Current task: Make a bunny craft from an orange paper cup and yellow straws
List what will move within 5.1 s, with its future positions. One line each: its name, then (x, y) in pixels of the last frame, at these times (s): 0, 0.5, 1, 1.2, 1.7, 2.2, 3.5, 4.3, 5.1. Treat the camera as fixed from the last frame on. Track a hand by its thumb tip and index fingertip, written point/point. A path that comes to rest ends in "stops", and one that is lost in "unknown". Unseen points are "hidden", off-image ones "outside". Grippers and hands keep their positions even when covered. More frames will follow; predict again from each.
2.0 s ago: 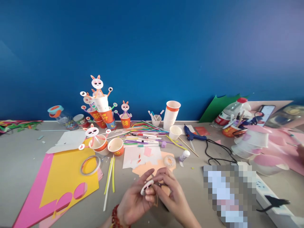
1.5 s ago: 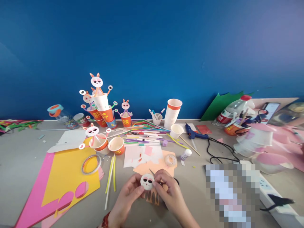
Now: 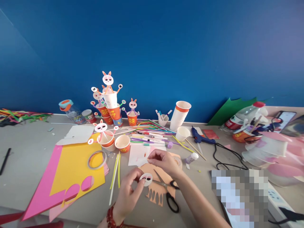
white paper bunny face: (146, 179) (154, 182) (155, 182) (155, 184) (155, 186) (154, 184) (154, 179) (153, 180) (141, 174)
small peach paper bunny ear: (148, 159) (154, 172) (155, 173) (155, 174) (156, 175) (156, 173) (156, 172) (155, 173) (140, 165)
left hand: (146, 178)/(143, 185) (151, 184)/(154, 188) (152, 188)/(159, 189) (153, 185)/(155, 191) (153, 182)/(150, 189) (152, 179)/(150, 187) (153, 177)/(153, 182) (154, 175)/(154, 179) (142, 168)/(140, 170)
right hand: (148, 160)/(149, 161) (154, 170)/(155, 173) (163, 179)/(161, 180) (160, 176)/(160, 179) (158, 174)/(158, 177) (158, 173)/(158, 173) (157, 175)/(156, 166) (158, 176)/(155, 172) (148, 154)/(144, 157)

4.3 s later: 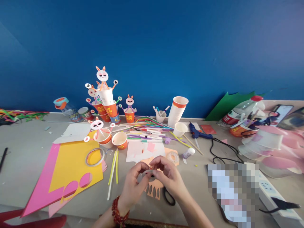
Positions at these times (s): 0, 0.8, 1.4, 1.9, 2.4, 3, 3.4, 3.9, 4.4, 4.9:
white paper bunny face: (150, 175) (138, 169) (139, 168) (139, 170) (139, 169) (138, 168) (138, 168) (138, 168) (142, 170) (145, 171)
small peach paper bunny ear: (151, 168) (136, 161) (138, 160) (138, 161) (138, 160) (137, 160) (137, 160) (137, 159) (141, 161) (144, 162)
small peach paper bunny ear: (143, 151) hidden hidden hidden hidden hidden hidden (144, 152) (148, 158) (150, 162)
left hand: (150, 170)/(150, 174) (138, 164)/(137, 166) (139, 163)/(138, 164) (139, 165)/(138, 167) (139, 164)/(137, 167) (139, 163)/(138, 166) (139, 163)/(138, 166) (139, 163)/(137, 165) (143, 165)/(140, 168) (146, 166)/(141, 171)
right hand: (154, 171)/(151, 167) (145, 150)/(142, 153) (146, 151)/(144, 152) (148, 151)/(144, 152) (147, 151)/(144, 152) (148, 151)/(145, 153) (147, 151)/(144, 152) (149, 152)/(146, 153) (151, 159)/(148, 158) (153, 163)/(149, 160)

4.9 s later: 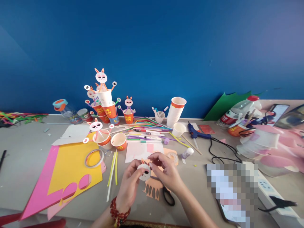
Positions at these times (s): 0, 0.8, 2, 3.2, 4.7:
left hand: (145, 166)/(140, 172) (144, 166)/(140, 172) (145, 166)/(144, 170) (144, 165)/(143, 170) (143, 162)/(141, 163)
right hand: (152, 163)/(149, 160) (150, 166)/(148, 159) (147, 166)/(148, 156) (146, 167)/(148, 156) (173, 191)/(171, 181)

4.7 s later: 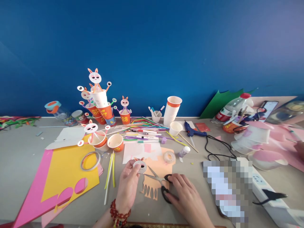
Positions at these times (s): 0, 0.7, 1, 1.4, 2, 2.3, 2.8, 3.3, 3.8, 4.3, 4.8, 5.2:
white paper bunny face: (140, 167) (141, 166) (144, 168) (145, 168) (146, 168) (147, 168) (150, 168) (153, 165) (155, 163) (154, 164) (151, 167) (149, 168)
black-handled scissors: (161, 182) (162, 177) (155, 175) (154, 175) (154, 176) (155, 176) (159, 176) (162, 173) (163, 172) (162, 173) (159, 175) (157, 176)
small peach paper bunny ear: (136, 160) (137, 157) (140, 157) (141, 157) (142, 158) (142, 157) (146, 158) (148, 156) (150, 154) (150, 155) (147, 157) (144, 158)
small peach paper bunny ear: (143, 159) (143, 157) (146, 157) (147, 157) (148, 157) (148, 158) (151, 158) (154, 156) (155, 154) (155, 155) (153, 158) (150, 158)
left hand: (140, 163)/(138, 164) (141, 160)/(139, 161) (145, 162)/(143, 161) (145, 162)/(142, 160) (147, 163)/(144, 162) (148, 163)/(145, 162) (151, 163)/(149, 161) (154, 159)/(152, 157) (156, 158)/(153, 157) (155, 159)/(151, 159) (151, 162)/(147, 166) (149, 163)/(145, 166)
right hand: (171, 190)/(169, 180) (159, 180)/(161, 181) (152, 181)/(155, 182) (151, 184)/(155, 183) (151, 184)/(155, 183) (152, 183)/(156, 184) (157, 183)/(159, 183) (161, 179)/(161, 180) (162, 177)/(162, 180) (158, 180)/(161, 181) (157, 181)/(160, 184) (155, 183)/(158, 185)

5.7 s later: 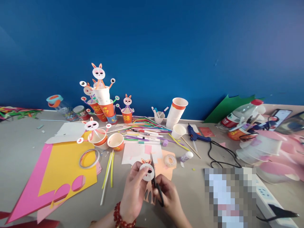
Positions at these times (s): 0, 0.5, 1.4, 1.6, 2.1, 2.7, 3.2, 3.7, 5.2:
white paper bunny face: (147, 172) (148, 172) (148, 172) (149, 172) (147, 173) (149, 177) (154, 179) (157, 182) (160, 184)
black-handled scissors: (155, 181) (156, 181) (156, 181) (156, 181) (166, 177) (160, 181) stops
small peach paper bunny ear: (143, 161) (144, 161) (145, 162) (145, 162) (144, 164) (146, 168) hidden hidden hidden
small peach paper bunny ear: (150, 162) (150, 162) (151, 162) (151, 162) (151, 165) (153, 169) hidden hidden hidden
left hand: (148, 167)/(144, 169) (148, 166)/(145, 168) (149, 167)/(146, 169) (149, 167)/(146, 169) (147, 167)/(143, 173) (148, 171)/(144, 177) (154, 177)/(153, 180) (157, 181)/(155, 184) (142, 171)/(140, 179)
right hand: (153, 189)/(157, 190) (153, 188)/(157, 190) (153, 189)/(158, 190) (153, 188)/(158, 191) (161, 182)/(167, 186) (166, 189)/(167, 186) (161, 180)/(161, 180) (162, 181)/(163, 183) (167, 183)/(167, 186)

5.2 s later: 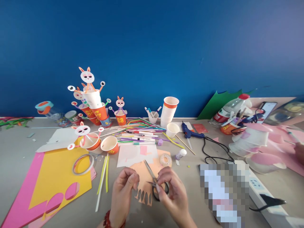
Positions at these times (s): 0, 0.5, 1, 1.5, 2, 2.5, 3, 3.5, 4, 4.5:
left hand: (135, 172)/(134, 181) (136, 173)/(136, 171) (140, 178)/(142, 178) (134, 170)/(137, 166) (138, 173)/(138, 167) (122, 167)/(125, 165) (143, 183)/(146, 173) (147, 186)/(148, 188) (146, 182)/(145, 184) (148, 186)/(147, 187)
right hand: (160, 183)/(160, 186) (160, 183)/(160, 186) (160, 183)/(160, 187) (161, 182)/(160, 185) (159, 183)/(159, 185) (160, 183)/(159, 186) (160, 181)/(160, 186) (157, 185)/(157, 189) (154, 182)/(154, 184) (154, 185)/(154, 189)

